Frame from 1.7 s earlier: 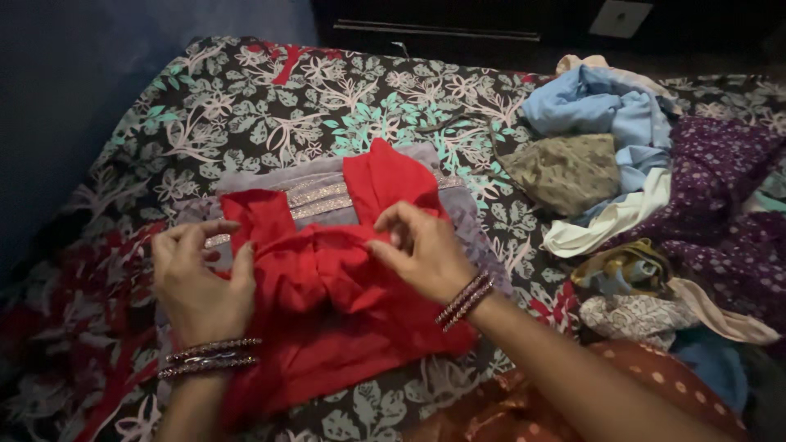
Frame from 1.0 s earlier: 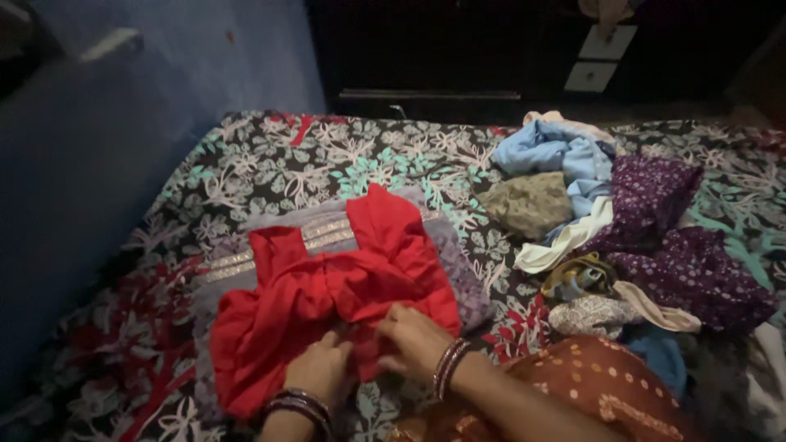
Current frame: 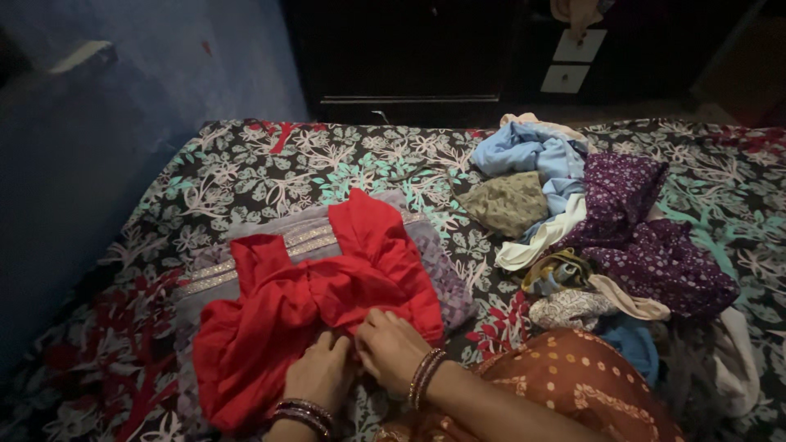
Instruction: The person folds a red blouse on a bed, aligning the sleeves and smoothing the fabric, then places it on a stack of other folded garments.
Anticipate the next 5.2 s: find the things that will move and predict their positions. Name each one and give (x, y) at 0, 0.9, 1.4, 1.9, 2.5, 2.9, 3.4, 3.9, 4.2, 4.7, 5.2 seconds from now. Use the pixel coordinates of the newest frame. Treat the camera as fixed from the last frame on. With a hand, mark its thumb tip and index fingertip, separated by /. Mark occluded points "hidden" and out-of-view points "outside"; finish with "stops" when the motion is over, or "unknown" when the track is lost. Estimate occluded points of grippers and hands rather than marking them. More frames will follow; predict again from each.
red blouse: (317, 307) (320, 304) (321, 297) (316, 303) (290, 232) (286, 238) (269, 285) (284, 266) (273, 231) (267, 167) (327, 275)
left hand: (353, 368)/(345, 345) (331, 330)/(316, 302) (318, 297)/(320, 275) (310, 311)/(310, 274) (202, 206)/(197, 175) (43, 230)/(46, 208) outside outside (6, 169)/(27, 162) (88, 246)/(90, 211) (214, 384)/(205, 370)
right hand: (362, 361)/(363, 344) (365, 314)/(367, 308) (348, 298)/(351, 276) (371, 294)/(350, 269) (336, 127)/(314, 122) (425, 69)/(396, 76) (482, 150)/(467, 146) (472, 110)/(461, 118) (437, 74)/(407, 76) (447, 144)/(432, 133) (457, 277)/(447, 268)

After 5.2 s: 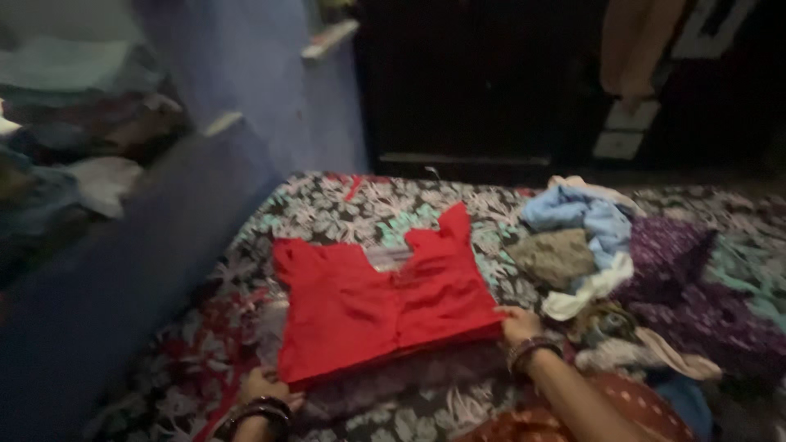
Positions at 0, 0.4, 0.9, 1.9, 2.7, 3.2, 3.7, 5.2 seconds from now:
red blouse: (383, 301) (385, 309) (368, 304) (347, 300) (359, 304) (364, 310) (358, 310) (396, 277)
left hand: (281, 384)/(274, 373) (286, 360)/(278, 370) (318, 353)/(320, 354) (319, 333)/(329, 352) (365, 322)/(343, 320) (360, 310)/(344, 308) (303, 284)/(297, 288) (342, 275)/(336, 258)
right hand: (500, 316)/(491, 307) (493, 318)/(491, 320) (422, 278)/(425, 266) (327, 378)/(323, 331) (403, 373)/(378, 368) (402, 397)/(382, 388) (403, 377)/(388, 378) (467, 253)/(467, 222)

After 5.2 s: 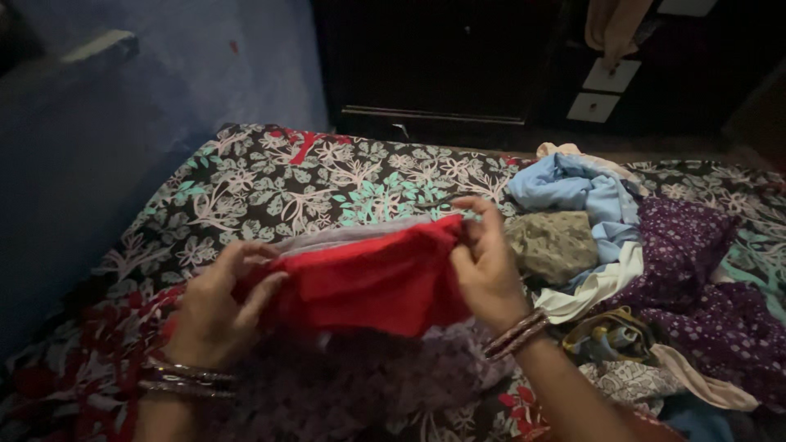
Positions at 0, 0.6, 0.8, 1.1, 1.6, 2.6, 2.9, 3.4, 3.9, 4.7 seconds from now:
red blouse: (356, 282) (317, 242) (319, 277) (337, 319) (334, 318) (339, 325) stops
left hand: (279, 280)/(269, 256) (225, 275)/(222, 244) (251, 328)/(259, 310) (289, 398)/(292, 356) (239, 372)/(176, 350) (249, 371)/(215, 364) (220, 363)/(206, 357) (225, 366)/(235, 368) (241, 364)/(255, 365) (255, 360)/(230, 348)
right hand: (456, 247)/(457, 204) (455, 230)/(464, 209) (465, 273)/(453, 263) (462, 328)/(451, 326) (366, 356)/(364, 330) (333, 435)/(322, 362) outside/(326, 372) outside/(313, 352) (302, 416)/(306, 386) outside/(279, 419)

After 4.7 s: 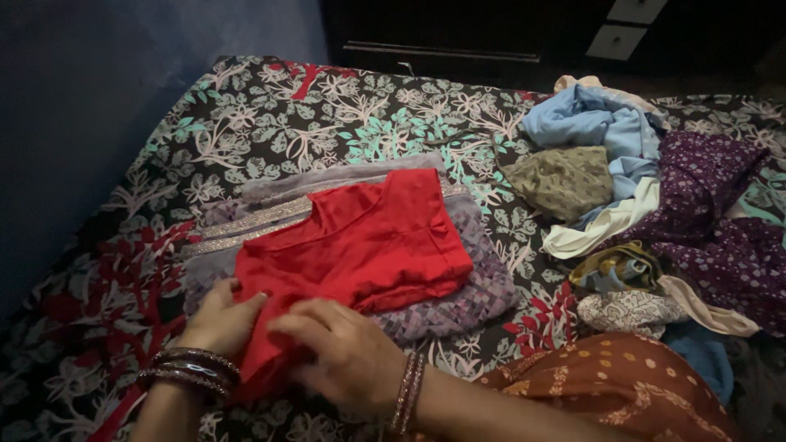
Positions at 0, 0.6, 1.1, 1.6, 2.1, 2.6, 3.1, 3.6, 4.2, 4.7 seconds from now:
red blouse: (346, 258) (350, 253) (355, 257) (365, 256) (356, 253) (363, 246) (350, 252) (359, 254) (368, 227) (375, 238)
left hand: (261, 294)/(237, 283) (261, 285)/(253, 279) (299, 291)/(289, 234) (281, 243)/(277, 229) (350, 275)/(348, 229) (302, 258)/(300, 229) (256, 330)/(216, 308) (279, 293)/(264, 283) (317, 262)/(274, 218) (353, 274)/(326, 227)
right hand: (299, 366)/(287, 334) (305, 355)/(294, 308) (369, 235)/(359, 224) (448, 203)/(443, 203) (410, 227)/(416, 197) (380, 244)/(393, 200) (335, 312)/(335, 258) (311, 369)/(309, 274) (398, 208)/(374, 205) (423, 205)/(416, 202)

